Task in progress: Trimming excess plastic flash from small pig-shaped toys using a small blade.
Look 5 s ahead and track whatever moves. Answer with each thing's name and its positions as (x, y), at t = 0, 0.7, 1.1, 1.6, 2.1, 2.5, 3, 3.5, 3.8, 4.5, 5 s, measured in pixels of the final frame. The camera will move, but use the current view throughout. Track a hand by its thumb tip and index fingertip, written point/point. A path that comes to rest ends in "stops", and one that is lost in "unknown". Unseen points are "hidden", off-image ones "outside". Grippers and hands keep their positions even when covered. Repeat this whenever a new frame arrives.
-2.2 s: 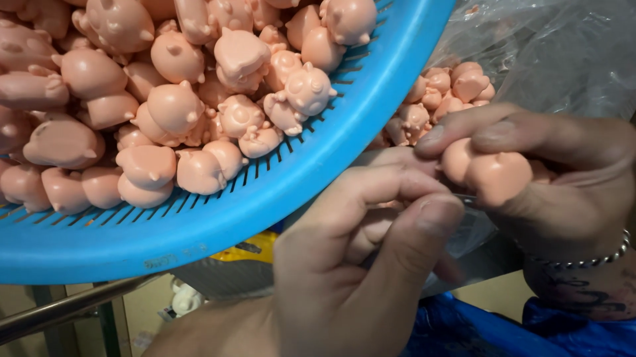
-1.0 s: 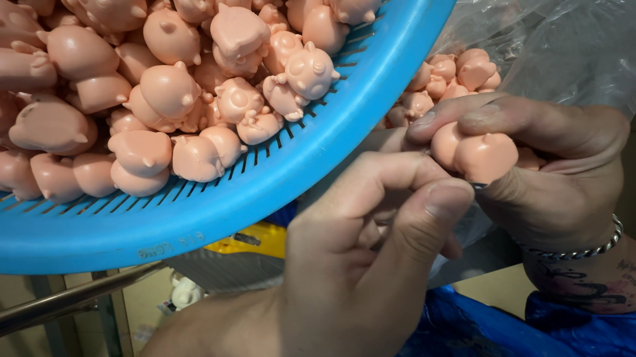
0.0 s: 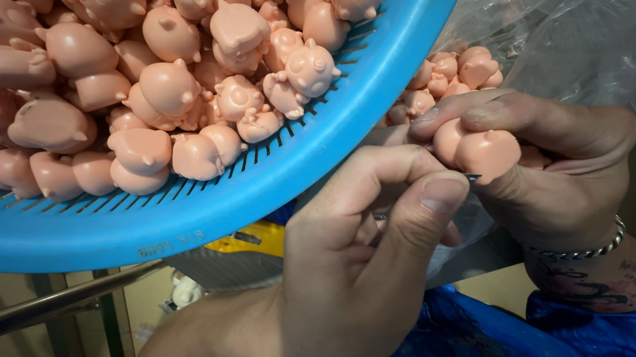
small metal blade: (472, 178) (474, 176) (474, 179) (473, 178) (465, 174) (469, 174) (471, 177) (496, 209) hidden hidden hidden
pink plastic pig toy: (477, 151) (478, 147) (478, 146) (480, 147) (480, 148) (477, 151) (477, 146) (489, 141) (486, 181) (488, 182) (495, 177)
pink plastic pig toy: (533, 157) (533, 155) (533, 157) (534, 156) (535, 156) (533, 157) (532, 156) (539, 160) (543, 162) (552, 167) (557, 181)
left hand: (444, 195)/(451, 182) (444, 195)/(451, 183) (446, 196)/(452, 184) (446, 195)/(454, 183) (435, 192)/(444, 181) (440, 193)/(448, 182) (442, 194)/(450, 184) (464, 222)/(459, 208) (439, 215)/(448, 153) (442, 208)/(460, 145) (454, 213)/(454, 170)
right hand: (469, 163)/(476, 125) (471, 164)/(473, 122) (468, 163)/(464, 123) (471, 166)/(470, 124) (476, 171)/(477, 124) (473, 180)/(474, 127) (472, 174)/(470, 119) (515, 164)/(467, 111) (521, 172)/(447, 147) (516, 200)/(471, 151) (504, 220)/(486, 129)

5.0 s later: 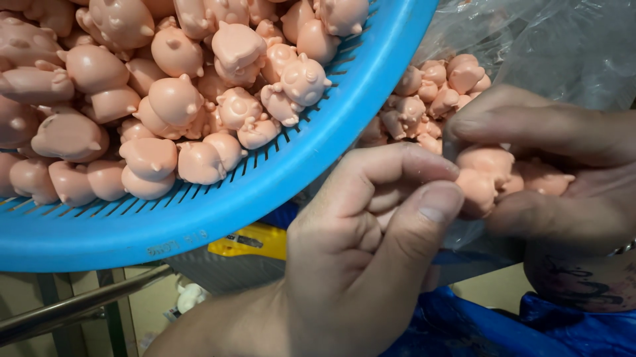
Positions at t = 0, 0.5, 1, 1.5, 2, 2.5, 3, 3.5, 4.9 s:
small metal blade: hidden (440, 203) (461, 190) (454, 185) (471, 205) (457, 185) (452, 184) (458, 187) (459, 183)
pink plastic pig toy: (484, 177) (508, 161) (498, 174) (497, 169) (494, 167) (494, 165) (491, 165) (491, 164) (488, 157)
pink plastic pig toy: (542, 178) (568, 170) (550, 175) (545, 173) (540, 172) (535, 171) stops
left hand: (440, 209)/(440, 169) (416, 228)/(437, 178) (430, 213)/(440, 192) (428, 209)/(442, 192) (448, 217)/(454, 207) (432, 207)/(446, 197) (428, 204)/(439, 191) (442, 208)/(455, 202) (437, 204)/(448, 190)
right hand: (495, 217)/(474, 131) (508, 195)/(515, 116) (497, 193)/(516, 136) (492, 192)/(508, 135) (489, 181)/(498, 134) (493, 187)/(500, 134) (490, 187)/(500, 134) (489, 184)/(495, 129) (489, 180)/(483, 124)

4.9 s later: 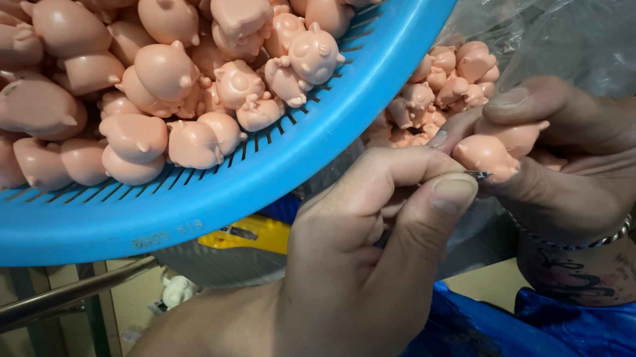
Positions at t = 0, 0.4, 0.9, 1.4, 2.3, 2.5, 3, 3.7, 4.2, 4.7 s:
small metal blade: (478, 176) (478, 176) (497, 191) (466, 176) (431, 218) (452, 196) (474, 181) (468, 179) stops
pink plastic pig toy: (499, 150) (498, 148) (503, 149) (493, 151) (529, 156) (525, 177) (494, 170) (489, 176) (486, 171) (483, 169)
pink plastic pig toy: (549, 161) (545, 161) (549, 163) (554, 160) (581, 160) (572, 166) (551, 181) (545, 184) (542, 179) (540, 177)
left hand: (454, 198)/(464, 183) (453, 197)/(463, 183) (474, 208)/(479, 194) (441, 199)/(448, 173) (510, 243)/(473, 171) (445, 228)/(449, 179) (423, 210)/(431, 182) (440, 203)/(438, 182) (451, 199)/(448, 183) (454, 197)/(451, 179)
right hand: (497, 174)/(496, 113) (493, 172)/(492, 112) (490, 164)/(491, 110) (489, 164)/(462, 122) (537, 175)/(512, 90) (539, 167)/(512, 117) (507, 193)/(460, 128) (512, 205)/(454, 136) (502, 188)/(450, 135) (497, 189)/(452, 132)

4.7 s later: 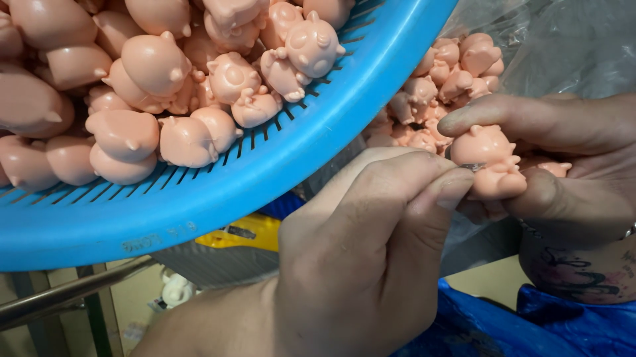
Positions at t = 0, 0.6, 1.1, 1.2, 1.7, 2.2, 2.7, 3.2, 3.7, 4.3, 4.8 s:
small metal blade: (473, 167) (488, 177) (480, 176) (480, 176) (485, 185) (491, 187) (484, 178) (485, 173) (494, 180) (503, 170) (510, 173)
pink plastic pig toy: (488, 161) (496, 165) (497, 151) (498, 151) (494, 167) (493, 153) (485, 143) (486, 140) (479, 139) hidden hidden
pink plastic pig toy: (548, 169) (557, 165) (554, 160) (554, 160) (543, 159) (542, 154) (534, 148) (538, 145) (535, 145) outside (600, 127)
pink plastic pig toy: hidden hidden hidden hidden hidden hidden hidden hidden hidden (594, 96) (537, 139)
left hand: (460, 189)/(457, 169) (481, 198)/(484, 179) (470, 213)/(484, 190) (472, 215)/(484, 191) (462, 208)/(476, 200) (464, 206)/(480, 205) (456, 197)/(472, 191) (458, 193)/(470, 191) (472, 195)/(479, 194) (466, 203)/(473, 183) (484, 193)/(489, 166)
right hand: (502, 182)/(455, 123) (518, 183)/(461, 127) (528, 179)/(475, 97) (530, 185)/(476, 99) (522, 202)/(477, 129) (522, 188)/(475, 106) (489, 160)/(460, 98) (491, 164)/(459, 100) (497, 163)/(453, 104) outside (569, 146)/(514, 99)

